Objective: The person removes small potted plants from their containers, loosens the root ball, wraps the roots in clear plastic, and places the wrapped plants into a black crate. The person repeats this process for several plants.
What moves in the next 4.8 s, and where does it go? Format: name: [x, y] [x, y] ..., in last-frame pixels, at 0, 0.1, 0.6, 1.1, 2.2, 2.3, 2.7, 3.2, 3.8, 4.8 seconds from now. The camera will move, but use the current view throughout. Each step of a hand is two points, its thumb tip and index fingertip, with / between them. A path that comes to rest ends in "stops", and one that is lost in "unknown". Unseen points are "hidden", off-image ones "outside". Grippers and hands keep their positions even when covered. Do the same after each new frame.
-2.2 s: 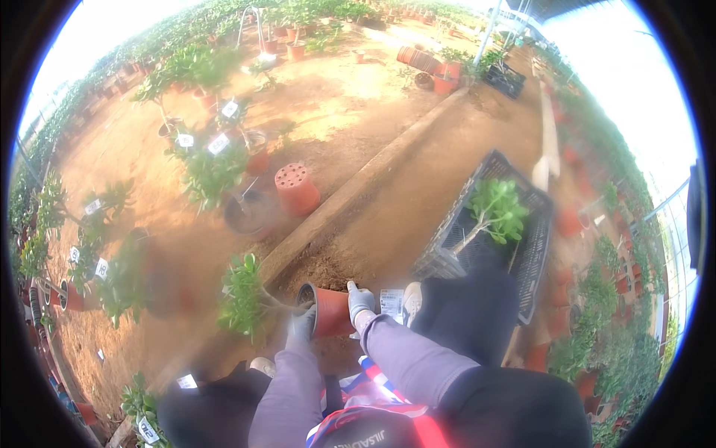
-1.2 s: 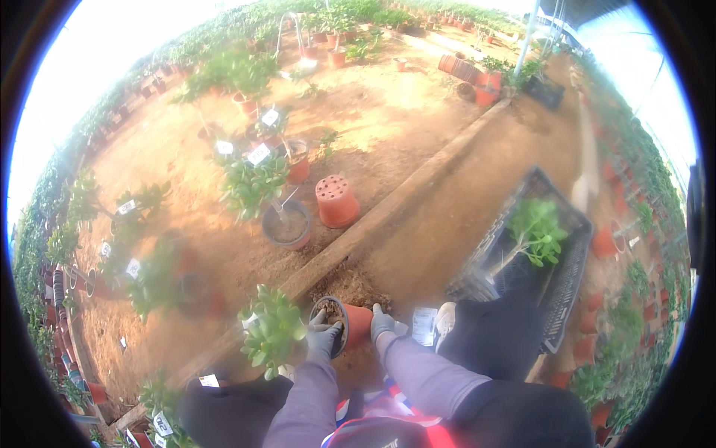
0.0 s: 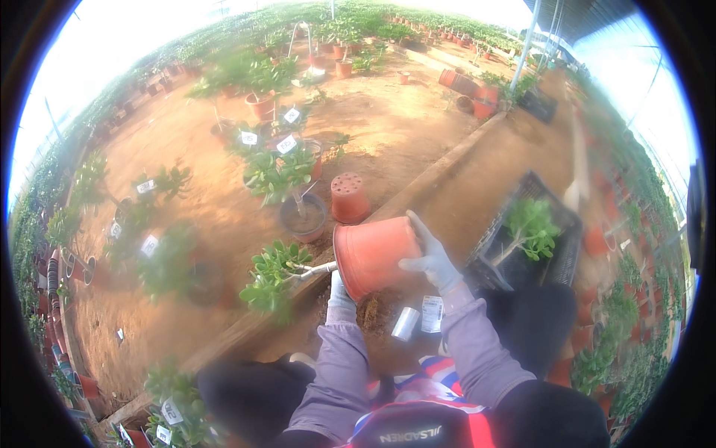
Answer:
terracotta-colored plastic pot: [376, 255] [376, 255] [381, 254] [410, 245] hidden hidden hidden hidden hidden hidden
jade plant with root ball and white zip tie: [309, 272] [310, 274] [312, 276] [311, 287] [303, 274] [302, 262] [299, 231] [307, 213] [325, 219] [308, 216]
left hand: [346, 251]/[357, 250] [345, 251]/[356, 251] [340, 251]/[355, 255] [328, 261]/[344, 259] [330, 261]/[347, 269] [331, 263]/[344, 271] [332, 256]/[342, 261] [323, 241]/[332, 256] [334, 247]/[345, 250] [330, 243]/[335, 237]
right hand: [402, 264]/[410, 216] [400, 264]/[409, 214] [407, 260]/[412, 212] [425, 237]/[429, 208] [372, 266]/[365, 252] [375, 270]/[369, 261] [369, 260]/[356, 265] [368, 251]/[355, 253] [358, 256]/[358, 256] [360, 246]/[360, 238]

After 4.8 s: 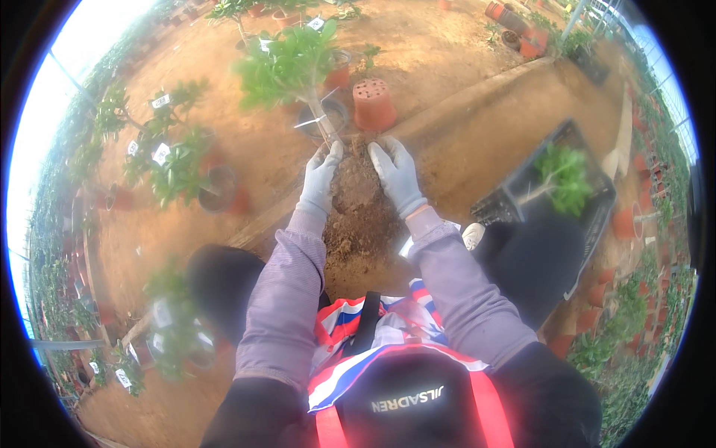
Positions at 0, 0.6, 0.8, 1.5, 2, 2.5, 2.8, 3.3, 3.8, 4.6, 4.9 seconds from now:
jade plant with root ball and white zip tie: [319, 115] [313, 101] [313, 106] [304, 111] [309, 108] [285, 78] [279, 62] [303, 77] [317, 89] [309, 118] [295, 115]
left hand: [339, 142]/[346, 139] [336, 135]/[340, 126] [341, 139]/[342, 132] [339, 139]/[334, 128] [347, 154]/[341, 133] [336, 115]/[331, 101] [331, 113]/[325, 92] [329, 112]/[329, 99] [331, 108]/[336, 104] [323, 131]/[328, 122] [309, 134]/[317, 126]
right hand: [372, 150]/[375, 143] [364, 161]/[366, 134] [364, 161]/[371, 136] [357, 156]/[369, 135] [364, 144]/[365, 142] [349, 154]/[360, 104] [327, 142]/[345, 102] [365, 145]/[362, 135] [427, 221]/[418, 218] [417, 245]/[415, 245] [417, 227]/[413, 226]

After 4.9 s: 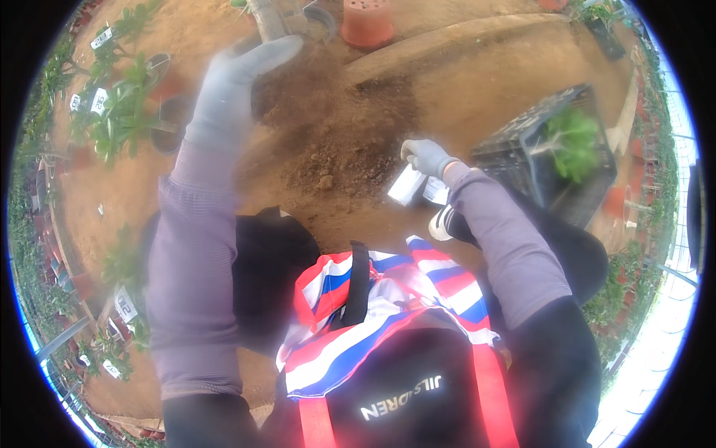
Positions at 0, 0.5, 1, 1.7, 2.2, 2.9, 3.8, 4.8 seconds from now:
jade plant with root ball and white zip tie: [266, 18] [274, 27] [271, 35] [262, 14] outside outside outside outside
roll of clear plastic wrap: [406, 185] [404, 190] [397, 182] [365, 141] [285, 138] [277, 143] outside outside
left hand: [286, 44]/[298, 33] [290, 43]/[299, 37] [295, 46]/[298, 34] [295, 47]/[295, 42] [309, 38]/[310, 19] [308, 17]/[306, 5] [297, 5]/outside [325, 16]/outside
right hand: [409, 161]/[404, 159] [410, 179]/[401, 177] [407, 167]/[402, 166] [351, 112]/[345, 107] [314, 42]/[321, 39] [332, 131]/[328, 104] [328, 29]/[321, 6] [348, 27]/outside

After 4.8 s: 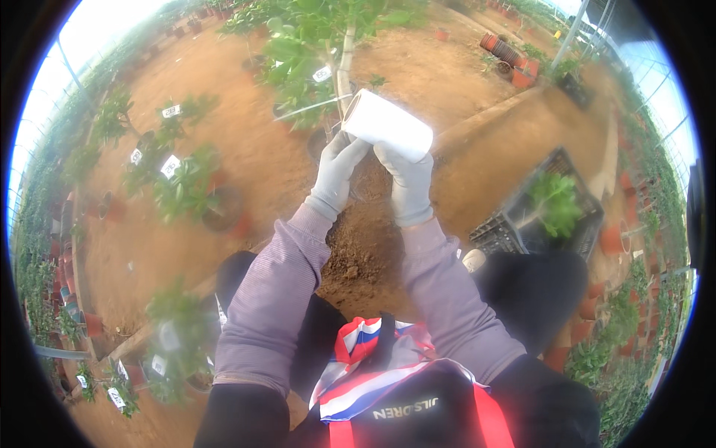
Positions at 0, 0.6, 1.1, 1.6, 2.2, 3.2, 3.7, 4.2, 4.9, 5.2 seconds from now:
jade plant with root ball and white zip tie: [343, 81] [316, 92] [346, 73] [333, 92] [321, 82] [330, 81] [347, 134] [338, 138] [335, 123] [333, 137]
roll of clear plastic wrap: [387, 125] [390, 107] [389, 123] [382, 128] [399, 126] [406, 126] [408, 231] [406, 274] [416, 264] [421, 259]
left hand: [360, 142]/[361, 128] [351, 138]/[352, 132] [362, 137]/[361, 118] [353, 137]/[354, 128] [362, 132]/[370, 118] [369, 146]/[370, 133] [367, 173]/[382, 172] [361, 175]/[372, 173] [363, 164]/[367, 158] [369, 172]/[371, 166]
right hand: [375, 151]/[379, 132] [382, 145]/[374, 130] [383, 147]/[386, 127] [382, 147]/[376, 133] [401, 158]/[400, 130] [402, 146]/[405, 124] [396, 181]/[393, 183] [402, 277]/[409, 250] [360, 202]/[390, 166] [357, 218]/[383, 185]

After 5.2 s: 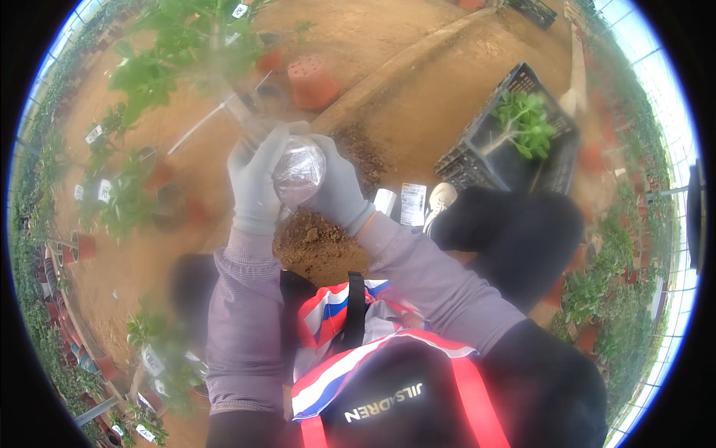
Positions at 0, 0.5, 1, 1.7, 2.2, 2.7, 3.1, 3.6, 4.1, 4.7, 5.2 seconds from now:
jade plant with root ball and white zip tie: [234, 105] [207, 120] [277, 83] [291, 57] [563, 68] [553, 172] [546, 169] [538, 160] [514, 154] [498, 157] [494, 158]
white printed paper label: [413, 204] [413, 204] [367, 130] [462, 110] [535, 103] [512, 194] [509, 195] [509, 195] [499, 193] [490, 202] [489, 204]
left hand: [279, 134]/[282, 125] [263, 145]/[272, 139] [318, 127]/[316, 118] [320, 98]/[328, 89] [303, 132]/[303, 106] [290, 159]/[290, 146] [281, 168]/[280, 159] [295, 164]/[292, 155] [298, 170]/[299, 160] [304, 179]/[302, 168] [308, 180]/[306, 170]
right hand: [290, 185]/[310, 140] [426, 197]/[426, 186] [393, 138]/[396, 137] [319, 162]/[314, 106] [535, 118]/[544, 88] [518, 200]/[531, 187] [517, 202]/[524, 189] [515, 210]/[519, 187] [500, 205]/[503, 184] [493, 212]/[492, 192] [490, 214]/[490, 193]

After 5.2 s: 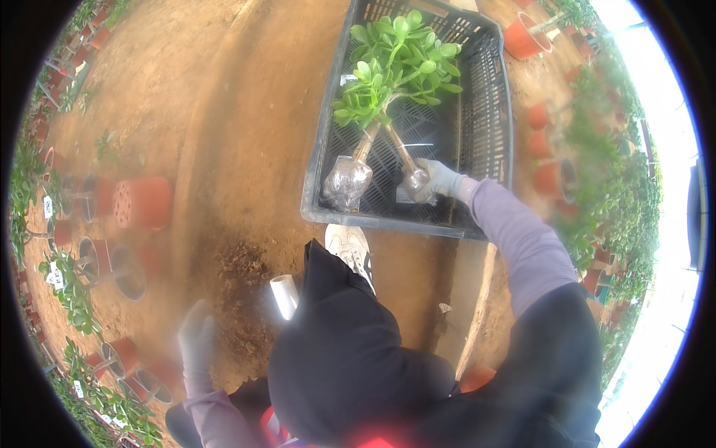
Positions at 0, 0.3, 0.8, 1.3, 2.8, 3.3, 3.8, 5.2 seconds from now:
jade plant with root ball and white zip tie: [390, 125] [390, 128] [387, 129] [386, 129] [369, 137] [368, 141] [380, 127] hidden
white printed paper label: [409, 192] [408, 194] [411, 184] [411, 184] [403, 209] [399, 209] [394, 199] hidden
left hand: [208, 319]/[202, 304] [208, 320]/[201, 304] [207, 323]/[198, 306] [214, 308]/[209, 290] [359, 211]/[360, 212] [361, 206]/[361, 207] [214, 321]/[211, 301] [266, 413]/[265, 413]
right hand: [417, 203]/[406, 171] [414, 204]/[404, 172] [433, 193]/[431, 148] [420, 193]/[422, 170] [394, 198]/[398, 195] [393, 208]/[400, 193] [419, 178]/[424, 168] [228, 408]/[227, 399]

